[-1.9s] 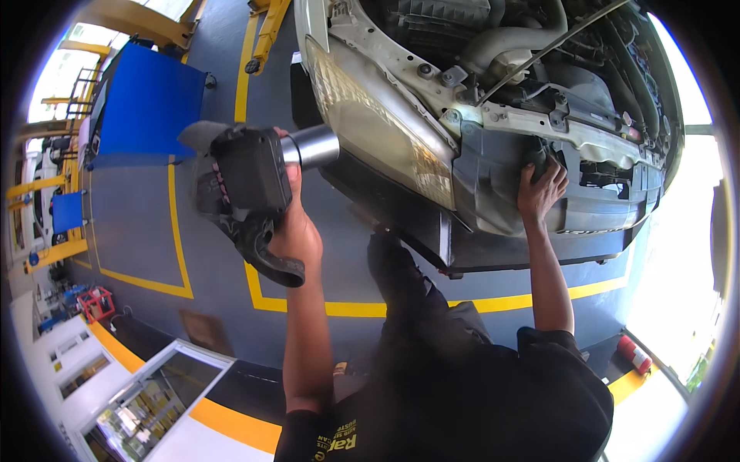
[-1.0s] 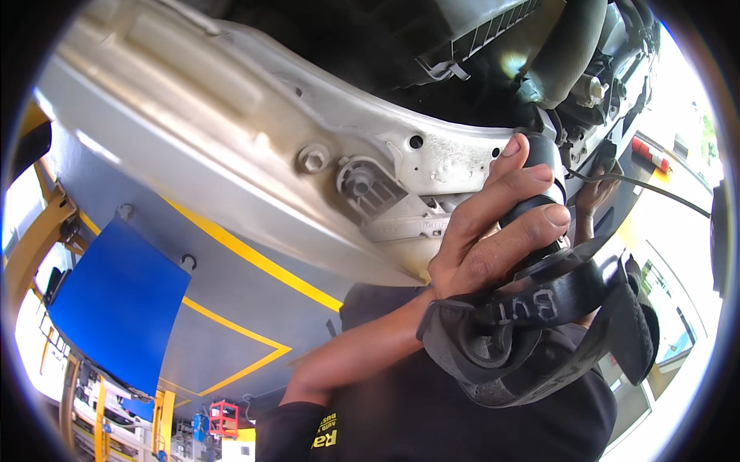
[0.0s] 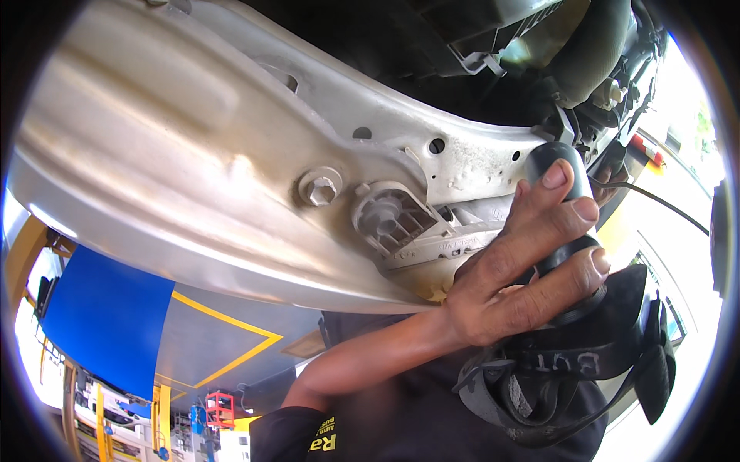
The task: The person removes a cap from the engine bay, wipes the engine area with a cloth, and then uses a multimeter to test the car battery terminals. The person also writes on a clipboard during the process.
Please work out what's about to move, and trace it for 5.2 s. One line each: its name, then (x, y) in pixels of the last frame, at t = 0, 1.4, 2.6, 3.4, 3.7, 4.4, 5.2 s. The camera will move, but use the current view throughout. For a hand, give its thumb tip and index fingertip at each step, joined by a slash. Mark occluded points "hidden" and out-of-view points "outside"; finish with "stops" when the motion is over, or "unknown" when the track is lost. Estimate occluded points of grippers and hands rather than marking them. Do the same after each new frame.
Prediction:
black headlamp flashlight with strap: (572, 312) (255, 406) (203, 429) (190, 433) (198, 434) (200, 431) (216, 433)
gray-green cloth: hidden (280, 298) (89, 402) hidden hidden hidden hidden
left hand: (581, 279)/(591, 256) (266, 414)/(251, 413) (204, 433)/(201, 429) (189, 435)/(188, 431) (196, 435)/(195, 431) (199, 433)/(197, 431) (216, 436)/(214, 434)
right hand: (606, 162)/(616, 156) (288, 300)/(284, 297) (93, 401)/(89, 398) (189, 439)/(188, 436) (196, 440)/(197, 438) (199, 435)/(199, 432) (216, 436)/(216, 434)

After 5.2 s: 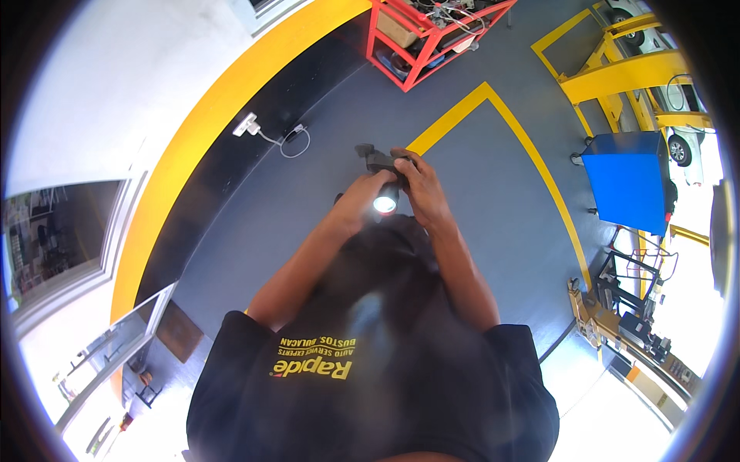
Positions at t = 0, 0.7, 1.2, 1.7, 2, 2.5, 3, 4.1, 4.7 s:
black headlamp flashlight with strap: (385, 171) (403, 27) outside outside outside outside outside hidden hidden
steel vernier caliper: hidden hidden hidden hidden outside outside outside (349, 159) (292, 444)
left hand: (390, 173)/(400, 179) (411, 17)/(418, 26) outside/(420, 7) (405, 13)/(409, 19) (397, 37)/(397, 41) (450, 26)/(444, 32) (467, 41)/(459, 46) (645, 360)/(649, 368) outside
right hand: (399, 158)/(392, 151) (412, 14)/(405, 18) outside outside outside outside outside (369, 179)/(366, 177) (304, 433)/(304, 432)

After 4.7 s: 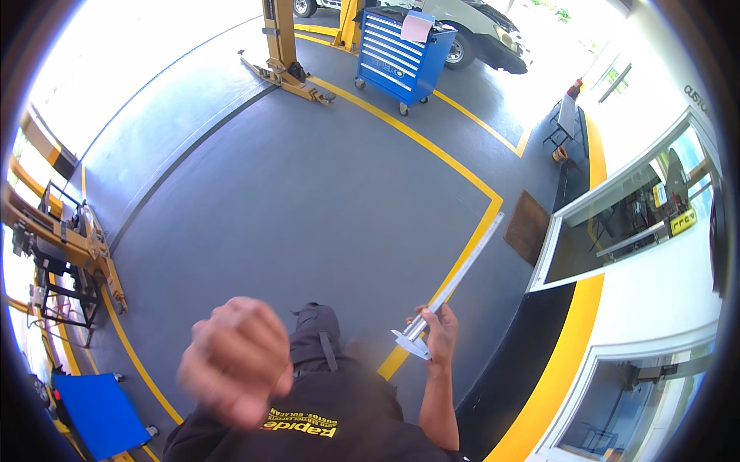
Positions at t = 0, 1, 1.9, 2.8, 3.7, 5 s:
steel vernier caliper: (445, 293) (422, 36) (397, 11) stops
blue clipboard with inspection form: (417, 23) (417, 23) (418, 19) (431, 7) (428, 12) (425, 16)
ballpoint pen: hidden hidden (402, 11) (415, 2) (421, 7) (416, 11)
left hand: (263, 393)/(260, 410) (416, 46)/(416, 51) (402, 40)/(406, 46) (437, 2)/(434, 1) (434, 16)/(429, 15) (430, 19)/(429, 19)
right hand: (425, 311)/(424, 307) (415, 49)/(415, 52) (393, 13)/(393, 15) (415, 1)/(414, 5) (420, 5)/(423, 12) (422, 15)/(421, 15)

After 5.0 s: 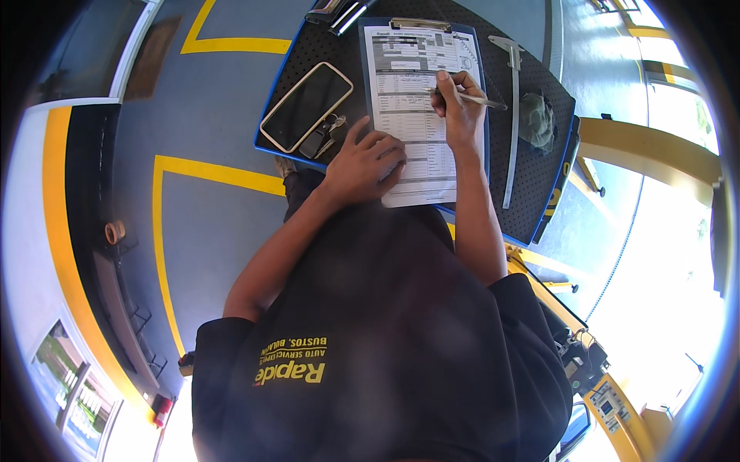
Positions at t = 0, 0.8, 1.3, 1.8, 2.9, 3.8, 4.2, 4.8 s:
ballpoint pen: (474, 99) (453, 107) (451, 106) (450, 107) (450, 111) stops
right hand: (437, 76)/(440, 88) (419, 92)/(431, 109) (416, 93)/(429, 109) (416, 93)/(429, 110) (419, 95)/(430, 112) stops

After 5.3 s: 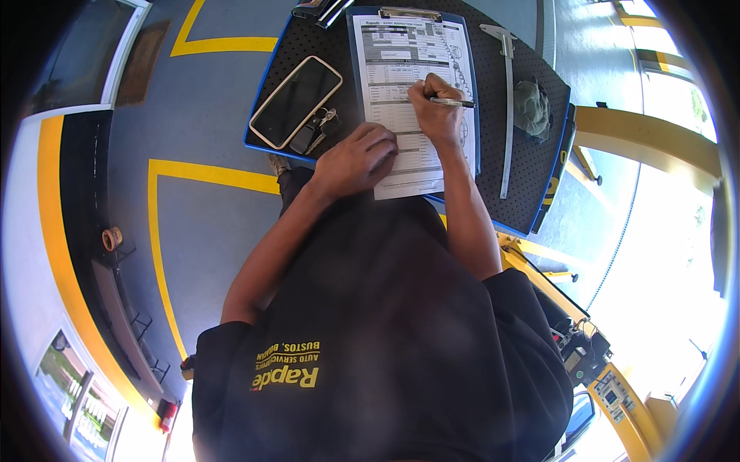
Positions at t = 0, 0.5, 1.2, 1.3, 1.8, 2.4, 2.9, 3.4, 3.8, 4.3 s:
ballpoint pen: (447, 102) (447, 102) (456, 98) (454, 98) (453, 99) (454, 100) (456, 100) (458, 101) (459, 101) (463, 97)
right hand: (416, 84)/(428, 102) (417, 84)/(431, 103) (421, 83)/(434, 101) (421, 83)/(434, 101) (421, 84)/(434, 101) (421, 84)/(434, 100) (423, 84)/(435, 101) (424, 84)/(440, 102) (425, 83)/(439, 102) (436, 79)/(449, 96)

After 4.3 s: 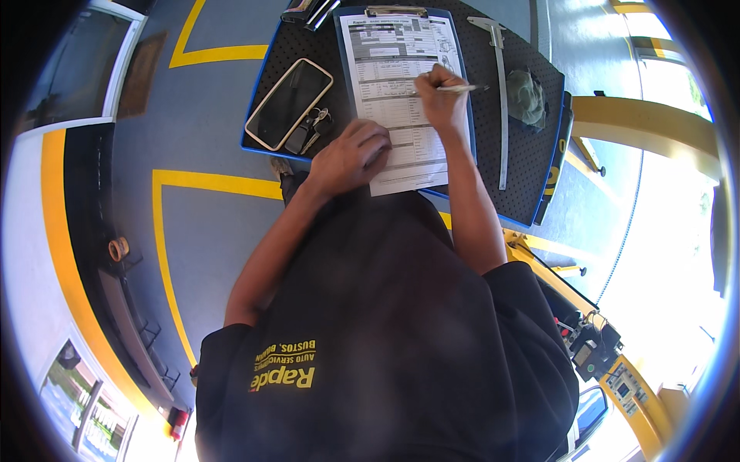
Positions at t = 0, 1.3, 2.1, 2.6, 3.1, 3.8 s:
ballpoint pen: (454, 89) (474, 123) (467, 105) (464, 105) (469, 106) (430, 93)
left hand: (384, 154)/(386, 147) (372, 137)/(374, 127) (381, 143)/(378, 129) (380, 142)/(378, 129) stops
right hand: (427, 74)/(440, 89) (439, 97)/(447, 111) (434, 88)/(446, 106) (433, 91)/(444, 107) (436, 90)/(446, 108) (392, 85)/(404, 100)

